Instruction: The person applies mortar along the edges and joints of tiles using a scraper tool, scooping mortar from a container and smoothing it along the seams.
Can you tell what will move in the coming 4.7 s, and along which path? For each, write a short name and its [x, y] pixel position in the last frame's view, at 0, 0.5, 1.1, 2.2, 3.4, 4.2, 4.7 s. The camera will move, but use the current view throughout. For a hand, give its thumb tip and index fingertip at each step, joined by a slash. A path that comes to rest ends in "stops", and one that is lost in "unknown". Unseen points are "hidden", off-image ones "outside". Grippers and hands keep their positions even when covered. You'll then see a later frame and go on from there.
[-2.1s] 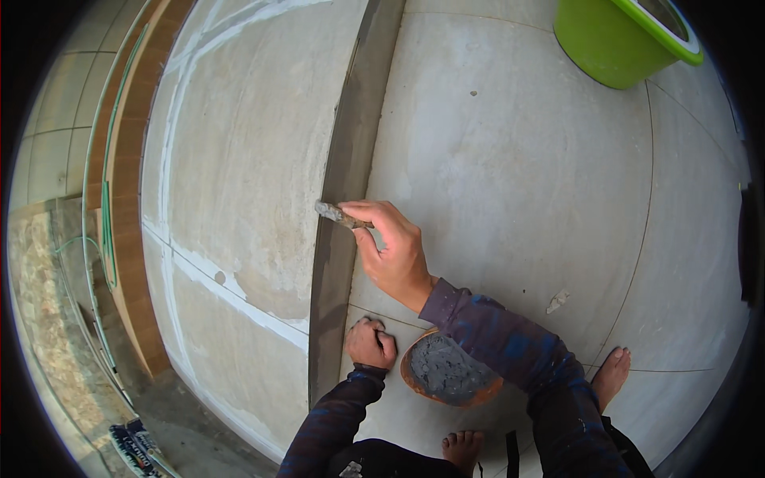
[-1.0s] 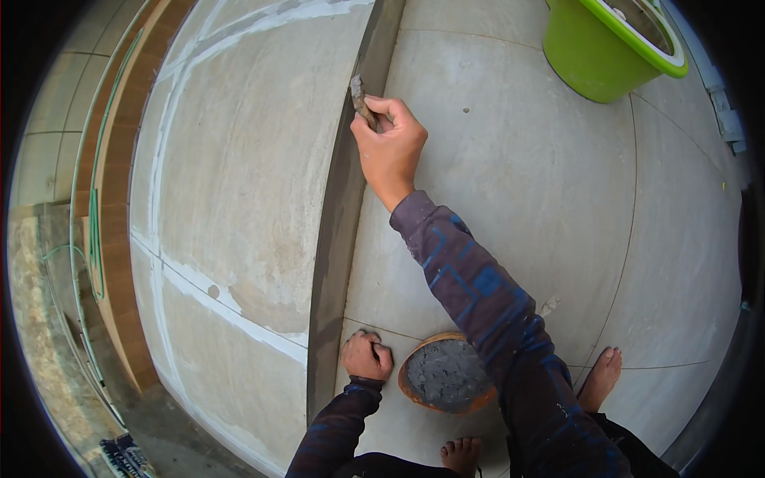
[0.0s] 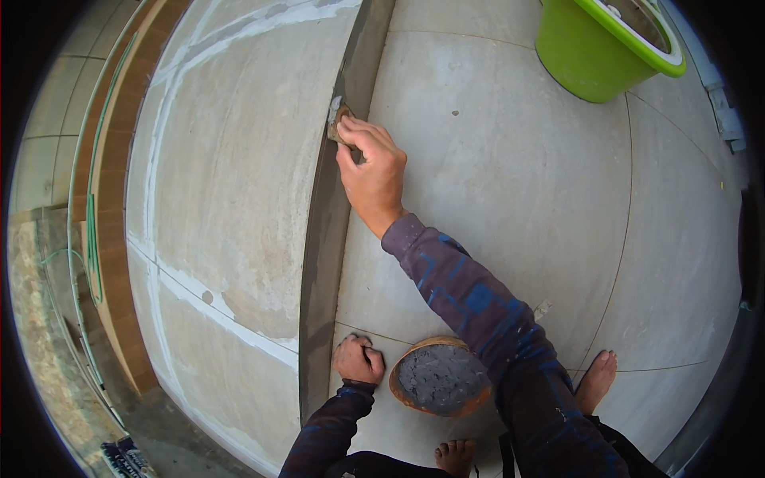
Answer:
small mortar scraper: [338, 119] [347, 92] [333, 139] [327, 110] [368, 68] [354, 183] [450, 377]
right hand: [346, 143]/[345, 130] [361, 116]/[364, 105] [337, 147]/[342, 136] [329, 116]/[334, 109] [363, 87]/[364, 73] [373, 186]/[367, 166] [463, 394]/[451, 379]

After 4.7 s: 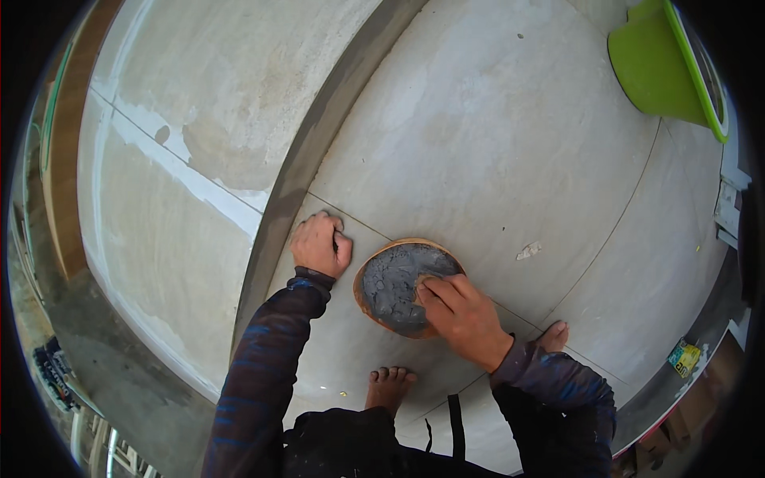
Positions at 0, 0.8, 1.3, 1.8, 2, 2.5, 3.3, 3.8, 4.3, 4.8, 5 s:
small mortar scraper: [423, 289] [503, 125] outside outside outside outside outside outside outside outside outside
left hand: [336, 235]/[337, 228] [401, 153]/[402, 140] [408, 144]/[410, 128] [412, 145]/[413, 128] [409, 146]/[408, 128] [408, 154]/[400, 133] [414, 150]/[405, 131] [415, 147]/[407, 130] stops
right hand: [432, 314]/[424, 292] [520, 133]/[513, 117] outside outside outside outside outside outside outside outside [421, 8]/outside

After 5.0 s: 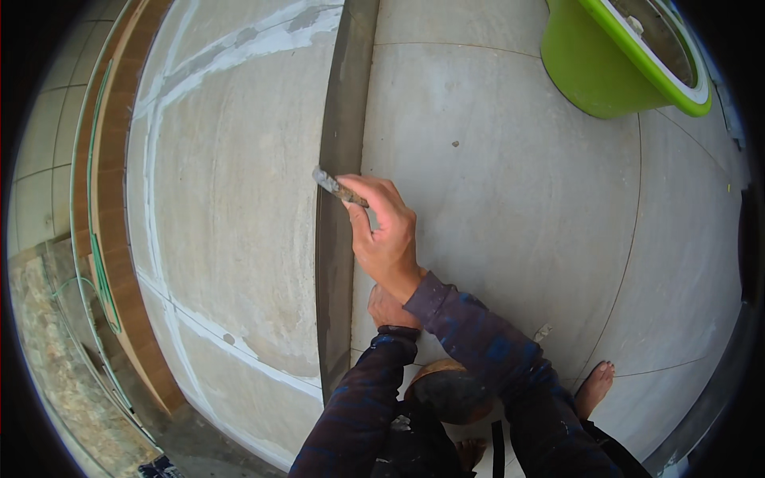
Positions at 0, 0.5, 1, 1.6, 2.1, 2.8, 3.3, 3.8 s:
small mortar scraper: [337, 188] [341, 237] [335, 270] [346, 197] [335, 256] [328, 281] [328, 333] [363, 36]
left hand: [420, 280]/[409, 270] [422, 284]/[405, 274] [422, 278]/[416, 267] [410, 283]/[404, 270] [406, 287]/[404, 274] [404, 291]/[399, 278] [405, 289]/[401, 277] [412, 288]/[408, 275]
right hand: [355, 200]/[348, 178] [352, 236]/[350, 219] [351, 271]/[341, 251] [348, 219]/[354, 196] [348, 275]/[348, 256] [344, 289]/[337, 274] [335, 319]/[339, 304] [373, 45]/[374, 32]

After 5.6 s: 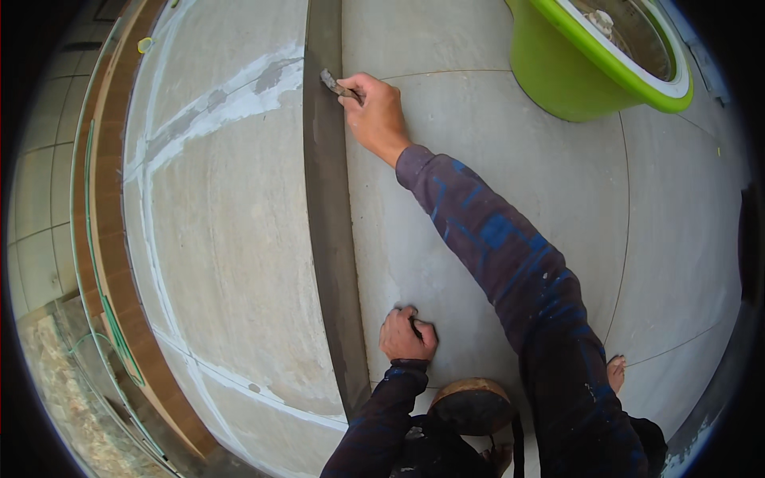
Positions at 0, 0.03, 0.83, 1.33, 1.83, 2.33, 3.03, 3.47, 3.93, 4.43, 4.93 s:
small mortar scraper: [338, 87] [339, 98] [601, 322] [543, 238] [543, 168] [504, 174] [362, 85] [349, 91] [365, 81] [349, 96] [346, 80]
orange bowl of mortar: [472, 407] [472, 407] [472, 407] [476, 385] [506, 172] [502, 179] [517, 171] stops
left hand: [417, 322]/[412, 309] [415, 321]/[411, 309] [434, 357]/[427, 340] [448, 369]/[452, 360] [437, 177]/[432, 179] [449, 213]/[448, 222] [393, 211]/[391, 201] [395, 212]/[393, 203] [396, 214]/[395, 204] [400, 215]/[395, 208] [414, 223]/[394, 207]
right hand: [344, 97]/[341, 87] [349, 106]/[345, 96] [608, 328]/[593, 307] [552, 238]/[534, 222] [551, 182]/[539, 158] [518, 178]/[507, 170] [359, 87]/[364, 80] [347, 95]/[354, 85] [364, 85]/[375, 74] [346, 100]/[353, 90] [344, 88]/[350, 72]

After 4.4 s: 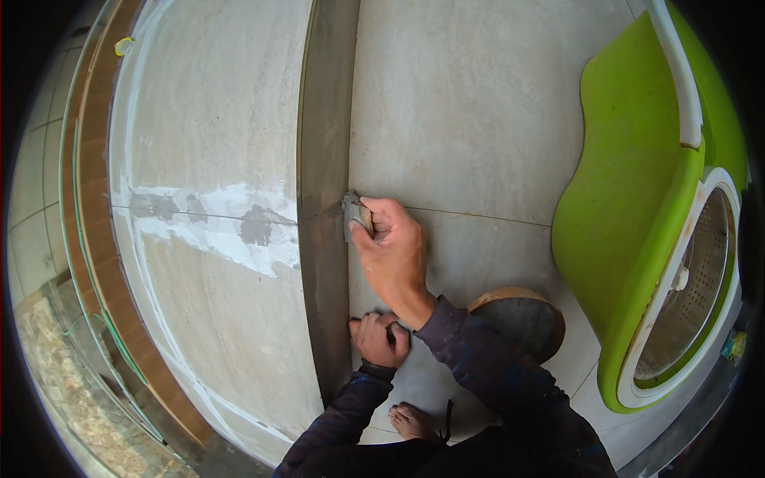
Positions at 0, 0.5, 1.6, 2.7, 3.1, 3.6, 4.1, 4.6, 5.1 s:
small mortar scraper: [357, 215] [356, 218] [356, 208] [360, 213] [325, 224] [299, 212] [321, 163] [316, 194] [325, 256]
left hand: [397, 323]/[393, 318] [409, 325]/[393, 307] [396, 322]/[396, 316] [395, 322]/[395, 316] [406, 324]/[391, 305] [396, 322]/[395, 314] [397, 323]/[395, 313] [404, 323]/[392, 310] [389, 298]/[377, 279]
right hand: [354, 223]/[363, 203] [352, 230]/[362, 203] [356, 220]/[361, 201] [353, 220]/[359, 205] [330, 229]/[334, 198] [301, 210]/[309, 185] [334, 183]/[324, 156] [326, 215]/[322, 185] [335, 268]/[324, 242]

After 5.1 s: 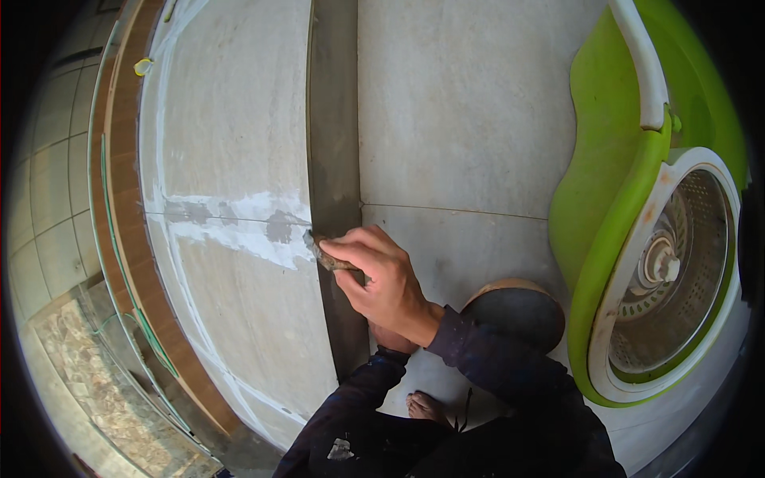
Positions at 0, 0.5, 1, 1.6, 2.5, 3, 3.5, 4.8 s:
small mortar scraper: [326, 253] [523, 328] [502, 311] [536, 352] [513, 347] [365, 224] [373, 223] [327, 165]
green spin mop bucket: [646, 209] [646, 209] [646, 209] [663, 186] [662, 151] [633, 149] stops
left hand: [395, 291]/[384, 274] [406, 307]/[406, 299] [445, 312]/[449, 304] [560, 219]/[556, 177] [566, 250]/[561, 190] [306, 316]/[292, 300] [309, 258]/[261, 229] [270, 289]/[256, 290]
right hand: [336, 263]/[324, 241] [518, 332]/[516, 310] [507, 318]/[499, 305] [539, 353]/[531, 337] [508, 357]/[506, 342] [370, 228]/[362, 203] [377, 222]/[369, 196] [328, 178]/[330, 147]

